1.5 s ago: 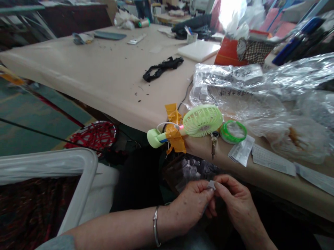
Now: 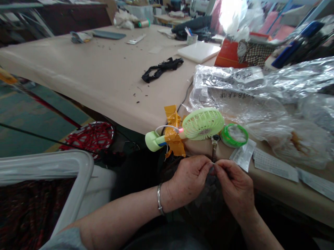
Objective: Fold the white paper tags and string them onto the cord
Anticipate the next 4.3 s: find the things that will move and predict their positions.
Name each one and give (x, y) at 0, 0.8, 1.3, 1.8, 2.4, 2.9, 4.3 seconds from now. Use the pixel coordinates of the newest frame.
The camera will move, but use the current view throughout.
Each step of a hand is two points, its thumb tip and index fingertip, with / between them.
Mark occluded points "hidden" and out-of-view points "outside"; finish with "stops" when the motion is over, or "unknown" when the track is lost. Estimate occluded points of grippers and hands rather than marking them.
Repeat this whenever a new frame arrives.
white paper tags: hidden (245, 153) (241, 173) (243, 162) (250, 172) (234, 203) (229, 206)
left hand: (210, 164)/(212, 173) (205, 181)/(208, 180) (239, 181)/(242, 192) (253, 177)/(255, 181) (251, 173)/(258, 185) (246, 190)/(249, 196) (243, 192)/(242, 199)
right hand: (216, 168)/(214, 168) (245, 173)/(244, 163) (247, 191)/(242, 189) (248, 181)/(242, 179) (255, 190)/(251, 188) (263, 186)/(268, 171) (290, 197)/(311, 182)

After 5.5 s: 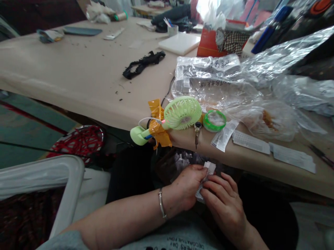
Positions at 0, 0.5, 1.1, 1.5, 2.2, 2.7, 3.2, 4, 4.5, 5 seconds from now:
white paper tags: (205, 181) (207, 186) (207, 190) (203, 185) (201, 169) (194, 156) (196, 156) (195, 156) hidden hidden
left hand: (213, 171)/(210, 175) (218, 174)/(219, 182) (222, 181)/(219, 192) (219, 177)/(217, 185) (206, 169)/(206, 181) (193, 157)/(197, 162) (192, 152)/(196, 162) (193, 150)/(196, 160) (187, 162)/(192, 160) (210, 169)/(214, 174)
right hand: (208, 193)/(201, 193) (221, 186)/(220, 174) (214, 181)/(208, 165) (212, 180)/(208, 165) (204, 167)/(205, 171) (195, 158)/(197, 161) (196, 153)/(197, 157) (197, 154)/(197, 155) (223, 153)/(222, 145) (226, 153)/(224, 153)

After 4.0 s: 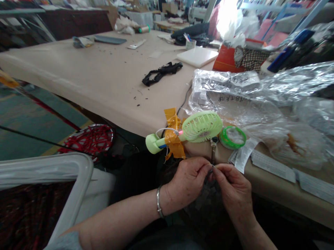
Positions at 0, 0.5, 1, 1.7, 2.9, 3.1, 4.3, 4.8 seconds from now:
white paper tags: hidden (246, 152) (245, 158) (253, 178) (223, 212) (225, 208) (228, 208) (223, 204)
left hand: (210, 167)/(212, 178) (201, 177)/(205, 176) (228, 191)/(233, 197) (254, 180)/(258, 198) (235, 206)/(232, 209) (240, 204)/(237, 209) (238, 193)/(239, 201) (228, 196)/(236, 206)
right hand: (214, 172)/(213, 172) (242, 174)/(242, 166) (245, 174)/(244, 175) (257, 200)/(253, 198) (264, 184)/(265, 172) (266, 182)/(266, 175) (292, 200)/(314, 184) unknown

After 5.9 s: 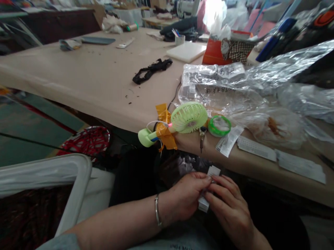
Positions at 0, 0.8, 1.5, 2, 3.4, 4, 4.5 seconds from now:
white paper tags: (209, 187) (210, 194) (210, 209) (207, 198) (206, 199) (208, 207) (200, 194)
left hand: (216, 180)/(216, 183) (220, 184)/(221, 194) (224, 198)/(225, 205) (219, 190)/(220, 198) (220, 189)/(217, 202) (223, 198)/(221, 212) (213, 185)/(210, 197)
right hand: (212, 197)/(204, 196) (225, 188)/(222, 171) (219, 190)/(210, 179) (221, 191)/(216, 174) (213, 187)/(210, 177) (215, 198)/(208, 189) (210, 188)/(208, 171)

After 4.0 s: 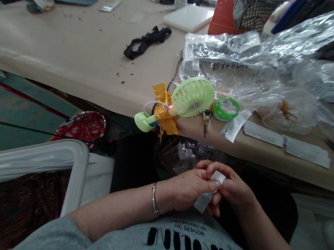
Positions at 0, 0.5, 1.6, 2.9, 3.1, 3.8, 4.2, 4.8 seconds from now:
white paper tags: (210, 192) (201, 180) (203, 147) (200, 152) hidden hidden hidden hidden
left hand: (226, 183)/(222, 196) (216, 171)/(212, 182) (202, 142)/(204, 150) (195, 149)/(198, 157) (188, 154)/(193, 148) (187, 160)/(190, 165) (187, 161)/(190, 166) (195, 169)/(199, 174)
right hand: (217, 183)/(209, 174) (212, 173)/(210, 157) (205, 144)/(204, 148) (211, 154)/(208, 149) (236, 136)/(233, 128) (225, 118)/(225, 100) (223, 123)/(223, 108) (234, 146)/(234, 136)

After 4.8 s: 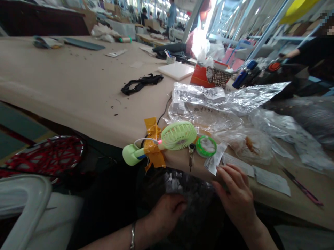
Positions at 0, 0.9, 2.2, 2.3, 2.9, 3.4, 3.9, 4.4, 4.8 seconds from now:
white paper tags: (217, 159) (210, 195) (209, 210) (210, 209) (205, 212) (206, 210) (202, 208) (204, 214) (208, 226)
left hand: (184, 207)/(187, 213) (218, 187)/(216, 192) (221, 200)/(218, 202) (220, 199)/(217, 201) (214, 197)/(214, 205) (219, 199)/(216, 203) (212, 195)/(208, 202) (215, 199)/(216, 211) (221, 209)/(220, 232)
right hand: (217, 179)/(216, 169) (222, 210)/(217, 203) (213, 219)/(208, 224) (213, 220)/(207, 222) (259, 194)/(261, 182) (215, 217)/(208, 218) (206, 217)/(198, 219) (216, 211)/(215, 197) (217, 220)/(205, 209)

